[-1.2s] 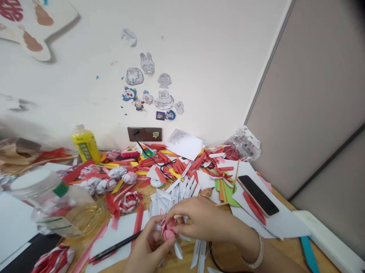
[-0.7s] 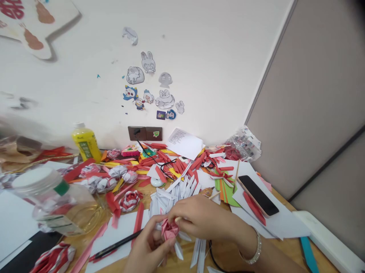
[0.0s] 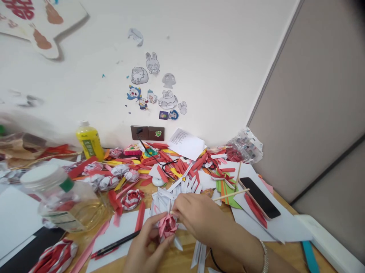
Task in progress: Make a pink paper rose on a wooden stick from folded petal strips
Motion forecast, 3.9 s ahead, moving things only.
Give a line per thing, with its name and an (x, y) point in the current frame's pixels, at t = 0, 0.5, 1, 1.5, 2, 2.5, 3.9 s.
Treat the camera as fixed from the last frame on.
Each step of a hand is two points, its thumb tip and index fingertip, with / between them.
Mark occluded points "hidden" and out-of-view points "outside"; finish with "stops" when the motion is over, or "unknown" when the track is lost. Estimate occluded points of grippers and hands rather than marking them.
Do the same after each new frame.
right hand: (176, 214)/(177, 216) (174, 220)/(175, 224) (174, 219)/(176, 220) (172, 216)/(176, 218) (174, 217)/(176, 220) stops

